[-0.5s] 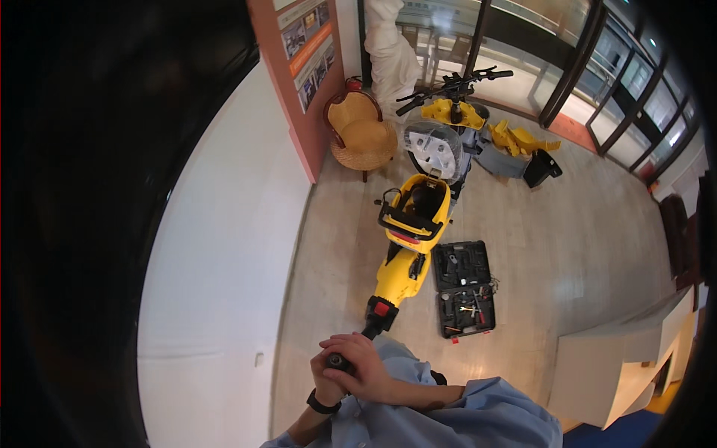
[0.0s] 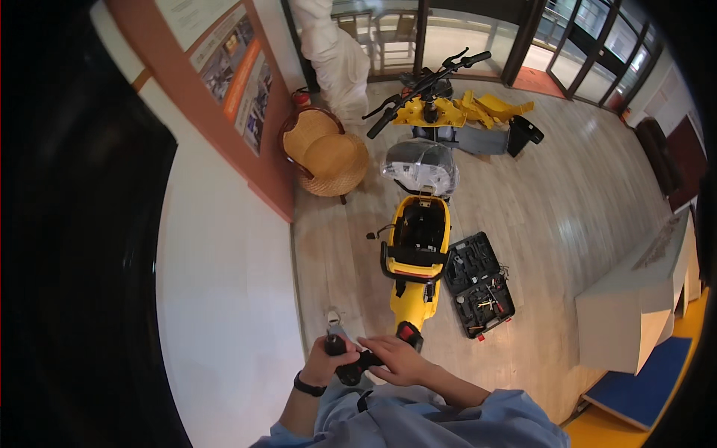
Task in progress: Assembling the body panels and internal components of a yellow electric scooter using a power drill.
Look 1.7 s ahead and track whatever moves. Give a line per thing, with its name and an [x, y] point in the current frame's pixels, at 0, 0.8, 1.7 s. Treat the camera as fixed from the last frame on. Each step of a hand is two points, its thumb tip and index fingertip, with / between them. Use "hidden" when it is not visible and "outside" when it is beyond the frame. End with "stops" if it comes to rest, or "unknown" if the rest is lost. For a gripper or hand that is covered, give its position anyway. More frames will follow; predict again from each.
black and red cordless power drill: [358, 364] [359, 264] [378, 233]
left hand: [357, 355]/[349, 351] [373, 238]/[375, 248] [329, 177]/[330, 167]
right hand: [371, 370]/[363, 339] [353, 279]/[370, 267] [377, 220]/[383, 227]

